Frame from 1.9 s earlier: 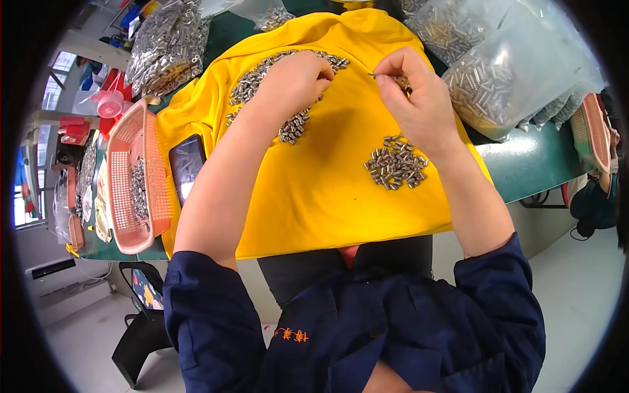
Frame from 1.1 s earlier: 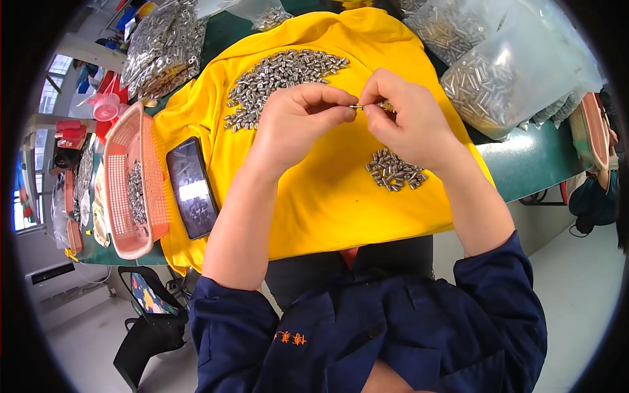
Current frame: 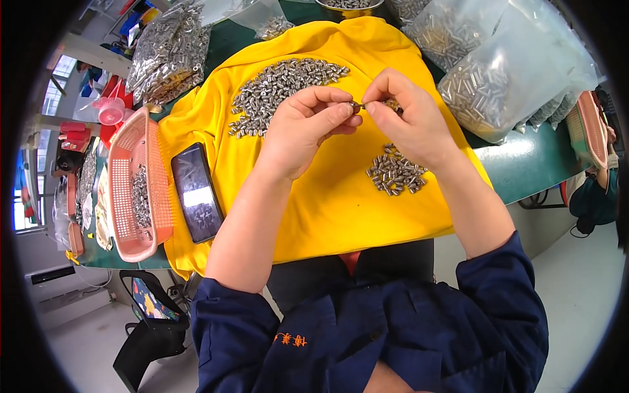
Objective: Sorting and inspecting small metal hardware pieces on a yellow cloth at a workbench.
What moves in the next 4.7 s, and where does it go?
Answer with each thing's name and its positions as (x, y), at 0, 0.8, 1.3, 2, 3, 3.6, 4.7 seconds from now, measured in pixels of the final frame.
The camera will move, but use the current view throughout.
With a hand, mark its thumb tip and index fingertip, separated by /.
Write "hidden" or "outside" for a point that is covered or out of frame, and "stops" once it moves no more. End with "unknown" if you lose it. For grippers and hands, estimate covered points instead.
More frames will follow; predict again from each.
small brass-handled pin tool: (383, 104) (399, 74) (406, 78) (391, 98) (375, 109) (386, 101) (378, 99)
left hand: (341, 107)/(347, 96) (359, 126)/(364, 116) (330, 78)/(334, 72) (346, 111)/(347, 97) (345, 114)/(348, 106) (342, 108)/(346, 98) (346, 105)/(348, 100)
right hand: (373, 105)/(373, 100) (399, 77)/(397, 74) (397, 77)/(396, 73) (384, 96)/(381, 91) (370, 108)/(372, 102) (378, 100)/(378, 94) (379, 97)/(377, 96)

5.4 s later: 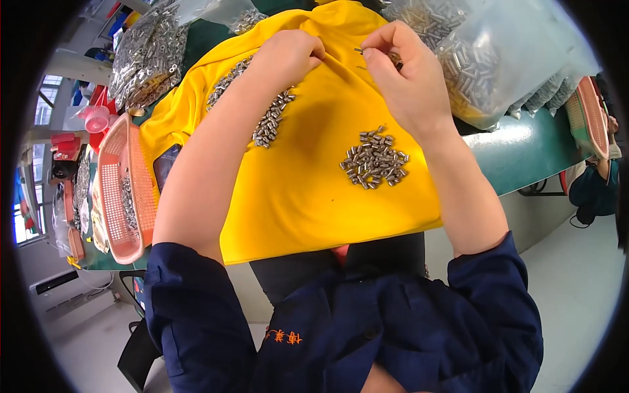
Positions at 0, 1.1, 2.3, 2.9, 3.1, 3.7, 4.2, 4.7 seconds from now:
small brass-handled pin tool: (383, 55) (349, 98) (351, 89) (347, 98) (344, 98) (341, 100) (347, 99) (339, 103)
small silver metal sleeve: hidden (322, 104) (311, 95) (322, 101) (323, 99) (320, 101) (317, 103) (314, 104)
left hand: (314, 58)/(316, 50) (313, 108)/(320, 95) (305, 100)/(311, 90) (309, 104)/(315, 94) (312, 103)/(317, 93) (311, 101)/(315, 91) (306, 108)/(307, 96) (312, 110)/(313, 98)
right hand: (371, 52)/(369, 49) (340, 103)/(339, 94) (341, 93)/(341, 86) (333, 100)/(334, 94) (333, 101)/(335, 96) (331, 102)/(331, 95) (335, 103)/(336, 93) (327, 106)/(331, 99)

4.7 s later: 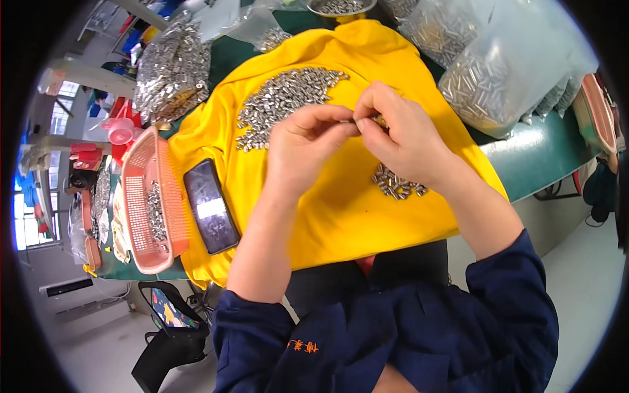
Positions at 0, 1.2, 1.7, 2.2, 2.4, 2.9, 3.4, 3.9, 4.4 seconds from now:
small brass-handled pin tool: (374, 120) (390, 109) (386, 95) (387, 95) (405, 95) (375, 116) (373, 125) (367, 127) (379, 110)
small silver metal sleeve: hidden hidden hidden hidden (312, 128) (341, 121) (353, 127) (346, 128) (335, 122)
left hand: (348, 127)/(348, 115) (237, 31)/(239, 24) (281, 159)/(278, 147) (274, 162)/(276, 153) (306, 138)/(306, 128) (333, 125)/(336, 114) (345, 132)/(346, 122) (347, 132)/(346, 122) (331, 128)/(332, 119)
right hand: (363, 123)/(367, 117) (379, 110)/(380, 104) (373, 99)/(373, 91) (376, 95)/(375, 88) (394, 95)/(392, 85) (364, 116)/(363, 111) (364, 128)/(366, 121) (359, 129)/(362, 124) (367, 112)/(368, 105)

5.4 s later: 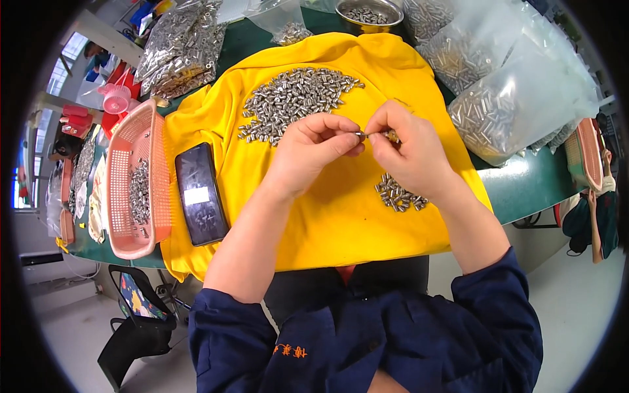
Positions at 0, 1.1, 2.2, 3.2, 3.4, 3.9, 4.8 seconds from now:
small brass-handled pin tool: (385, 136) (393, 128) (417, 96) (399, 118) (401, 119) (392, 123) (396, 125)
small silver metal sleeve: (359, 135) (353, 124) (300, 106) (361, 114) (368, 118) stops
left hand: (350, 137)/(354, 129) (347, 129)/(349, 119) (307, 111)/(307, 103) (349, 118)/(355, 106) (355, 120)/(362, 109) (356, 120)/(359, 108) (355, 125)/(357, 112)
right hand: (375, 138)/(378, 132) (378, 130)/(379, 121) (402, 97)/(403, 94) (387, 116)/(384, 112) (389, 121)/(384, 115) (381, 123)/(386, 117) (384, 127)/(387, 120)

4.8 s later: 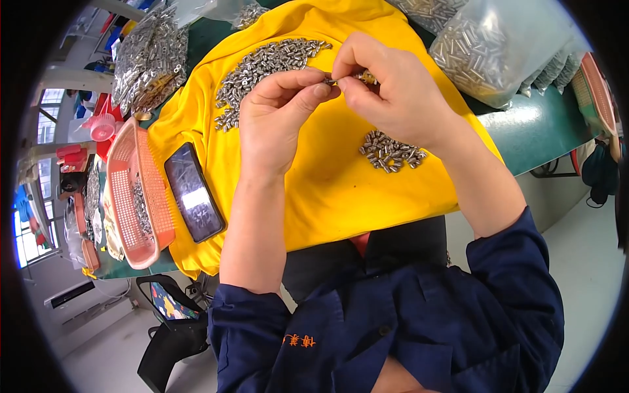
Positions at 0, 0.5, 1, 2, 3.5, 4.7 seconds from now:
small brass-handled pin tool: (360, 78) (357, 81) (389, 34) hidden (375, 50) (367, 69)
small silver metal sleeve: (329, 82) (328, 86) (386, 123) hidden hidden hidden
small silver metal sleeve: hidden hidden hidden hidden (289, 110) (312, 88)
left hand: (317, 89)/(317, 75) (322, 91)/(322, 78) (375, 126)/(377, 116) (324, 92)/(327, 78) (288, 120)/(290, 111) (310, 94)/(314, 82)
right hand: (346, 83)/(348, 75) (345, 87)/(346, 78) (376, 32)/(374, 27) unknown

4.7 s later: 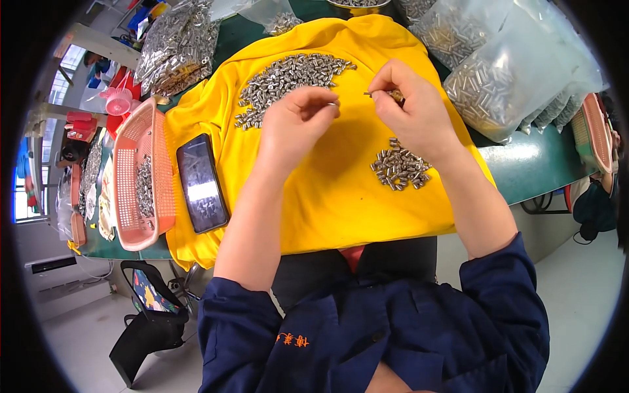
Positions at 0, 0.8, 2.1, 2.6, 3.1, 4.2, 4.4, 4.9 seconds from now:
small brass-handled pin tool: (389, 94) (383, 104) (391, 87) (385, 103) (378, 115) (383, 103) (378, 109) (399, 78)
small silver metal sleeve: (335, 103) (354, 106) hidden hidden hidden hidden hidden hidden
left hand: (332, 108)/(337, 98) (343, 107)/(345, 97) (287, 146)/(282, 137) (345, 111)/(347, 101) (349, 117)/(350, 110) (339, 106)/(344, 99) (342, 109)/(346, 101) (366, 133)/(371, 127)
right hand: (376, 97)/(376, 91) (371, 105)/(371, 100) (379, 87)/(377, 79) (374, 106)/(370, 99) (372, 115)/(367, 109) (370, 105)/(367, 101) (369, 110)/(369, 105) (388, 79)/(383, 78)

